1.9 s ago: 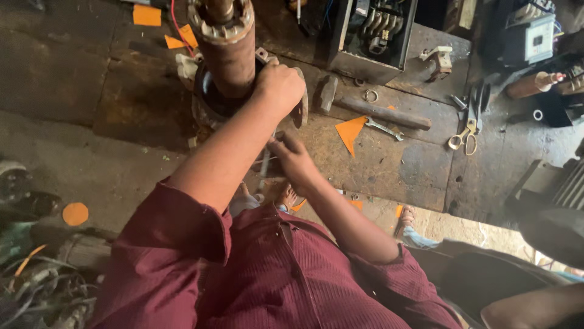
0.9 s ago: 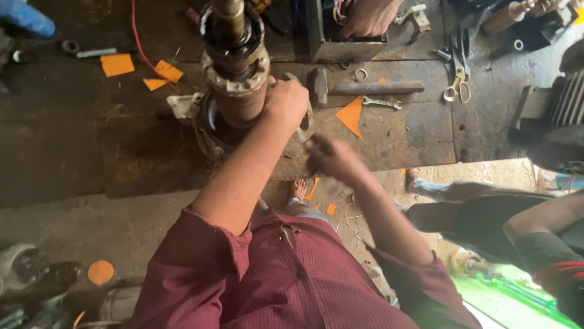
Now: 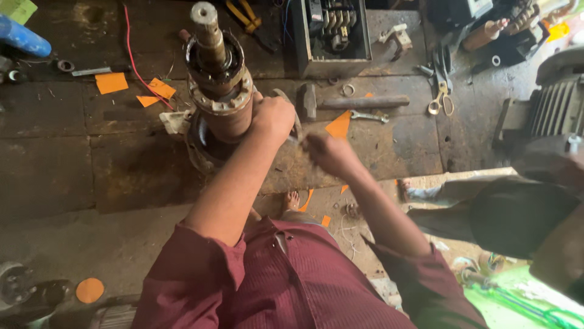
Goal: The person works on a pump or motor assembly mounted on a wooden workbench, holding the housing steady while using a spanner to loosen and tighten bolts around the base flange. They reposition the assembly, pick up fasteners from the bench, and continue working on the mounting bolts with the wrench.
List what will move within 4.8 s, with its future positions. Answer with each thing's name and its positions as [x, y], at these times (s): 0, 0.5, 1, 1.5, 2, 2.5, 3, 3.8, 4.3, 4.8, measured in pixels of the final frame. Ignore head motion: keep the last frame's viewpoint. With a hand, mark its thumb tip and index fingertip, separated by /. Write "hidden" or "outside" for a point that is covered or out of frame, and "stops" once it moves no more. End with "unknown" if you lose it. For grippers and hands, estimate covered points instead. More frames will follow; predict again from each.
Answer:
long steel ring spanner: [315, 149] [321, 142] [346, 154] [362, 152] [359, 150] [350, 157] [305, 182] [326, 119] [291, 182] [321, 119]
left hand: [288, 123]/[285, 120] [282, 121]/[283, 124] [293, 143]/[283, 128] [302, 140]/[298, 121] [298, 140]/[294, 123] [296, 129]/[289, 124] [287, 130]/[285, 122] [290, 118]/[284, 115] [288, 120]/[284, 122] [289, 120]/[282, 121]
right hand: [307, 144]/[305, 146] [305, 144]/[304, 137] [336, 152]/[339, 154] [351, 152]/[355, 152] [348, 149]/[351, 149] [343, 155]/[340, 155] [300, 157]/[296, 160] [310, 118]/[313, 110] [289, 158]/[280, 154] [311, 119]/[312, 115]

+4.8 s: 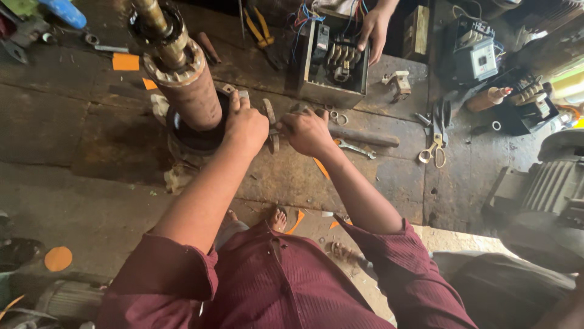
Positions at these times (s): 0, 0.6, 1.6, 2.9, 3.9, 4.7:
long steel ring spanner: [292, 130] [238, 187] [244, 181] [330, 173] stops
left hand: [261, 124]/[256, 125] [260, 124]/[257, 127] [258, 124]/[254, 127] [260, 140]/[258, 125] stops
right hand: [280, 126]/[284, 124] [239, 162]/[237, 156] [245, 163]/[246, 154] [322, 170]/[326, 170] stops

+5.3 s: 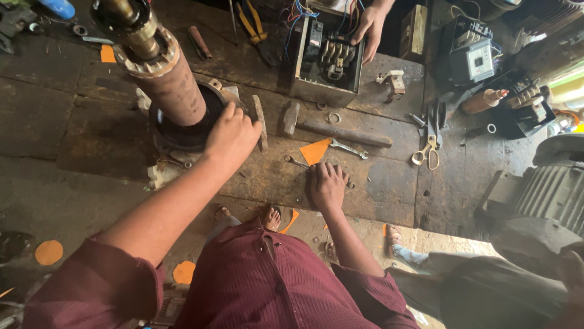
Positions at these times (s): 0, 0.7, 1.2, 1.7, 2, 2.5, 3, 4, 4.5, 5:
long steel ring spanner: [319, 172] [320, 173] [320, 174] [319, 173] [320, 173] [319, 172] [320, 174] [302, 178] [293, 180] [211, 185]
left hand: [247, 131]/[246, 131] [248, 128]/[248, 128] [247, 132]/[247, 129] [245, 132]/[247, 131] [246, 131]/[248, 128] [244, 131]/[246, 129] [247, 132]/[248, 132] [251, 164]/[252, 159] [98, 149]/[88, 143] [75, 108]/[79, 84]
right hand: [312, 168]/[316, 168] [314, 168]/[317, 169] [314, 168]/[316, 169] [313, 167]/[316, 169] [313, 167]/[317, 169] [314, 167]/[316, 166] [314, 167]/[317, 169] [312, 164]/[315, 165] [288, 172]/[287, 176] [206, 172]/[209, 184]

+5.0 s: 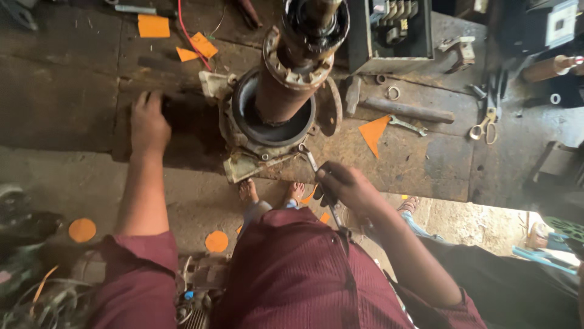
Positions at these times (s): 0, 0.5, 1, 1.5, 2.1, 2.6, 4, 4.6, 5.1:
long steel ring spanner: [322, 186] [307, 191] [306, 195] [301, 201] [304, 206] [338, 172] [324, 189] [350, 186] [369, 175]
left hand: [159, 105]/[161, 78] [248, 170]/[244, 169] [273, 172]/[291, 155] [270, 177]/[286, 163] [263, 181]/[280, 169] [262, 179]/[262, 177] [262, 177]/[261, 178] [273, 179]/[285, 164] [306, 161]/[315, 142]
right hand: [318, 173]/[318, 184] [303, 178]/[303, 186] [303, 191]/[303, 183] [296, 198]/[300, 183] [301, 215]/[306, 201] [336, 172]/[338, 167] [308, 176]/[304, 179] [336, 178]/[339, 178] [357, 165]/[355, 167]

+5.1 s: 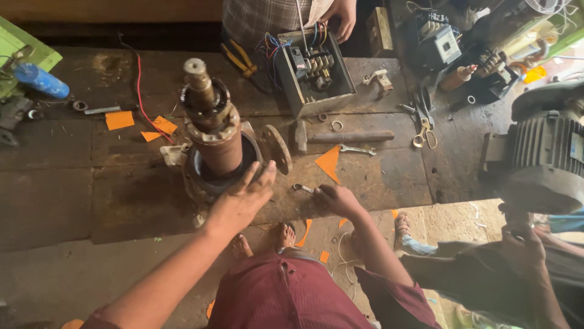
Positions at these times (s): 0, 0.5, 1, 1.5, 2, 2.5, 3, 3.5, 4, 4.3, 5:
long steel ring spanner: [328, 197] [337, 193] [339, 194] [310, 212] [270, 227] [237, 231] [284, 210] [255, 242] [242, 239] [291, 204] [324, 199]
left hand: [260, 196]/[265, 179] [267, 195]/[274, 177] [277, 207]/[275, 195] [189, 245]/[182, 248] [148, 206]/[134, 201] [95, 176]/[94, 163] [69, 165]/[38, 151] [163, 242]/[160, 237] [207, 226]/[210, 218] [229, 230]/[226, 219] [259, 197]/[262, 174]
right hand: [314, 191]/[316, 193] [328, 187]/[328, 195] [333, 187]/[331, 195] [302, 199]/[303, 205] [265, 207]/[264, 215] [241, 210]/[236, 215] [271, 203]/[271, 208] [255, 224]/[255, 224] [245, 219]/[243, 221] [274, 205]/[277, 206] [311, 193]/[312, 195]

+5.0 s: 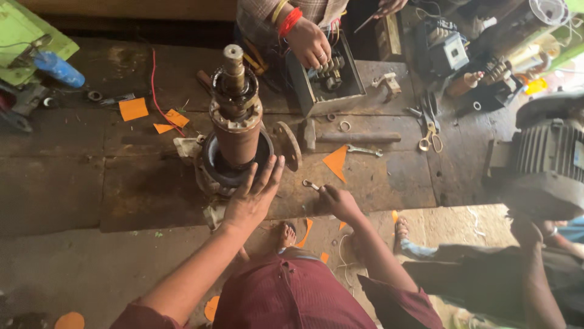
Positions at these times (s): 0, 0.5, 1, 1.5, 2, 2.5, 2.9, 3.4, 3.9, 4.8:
long steel ring spanner: [332, 196] [341, 189] [342, 190] [341, 193] [298, 215] [276, 221] [278, 222] [330, 173] [283, 228] [339, 191]
left hand: [270, 189]/[275, 167] [279, 190]/[285, 172] [279, 186]/[285, 174] [281, 184]/[287, 165] [274, 191]/[274, 178] [274, 192]/[276, 180] [275, 191]/[274, 183] [276, 187]/[279, 175] [276, 192]/[276, 182] [281, 186]/[289, 162]
right hand: [319, 189]/[320, 191] [331, 181]/[330, 188] [334, 182]/[333, 193] [332, 185]/[331, 190] [292, 195]/[288, 199] [281, 197]/[272, 195] [280, 198]/[273, 196] [314, 175]/[314, 175] [283, 199]/[276, 199] [327, 190]/[330, 192]

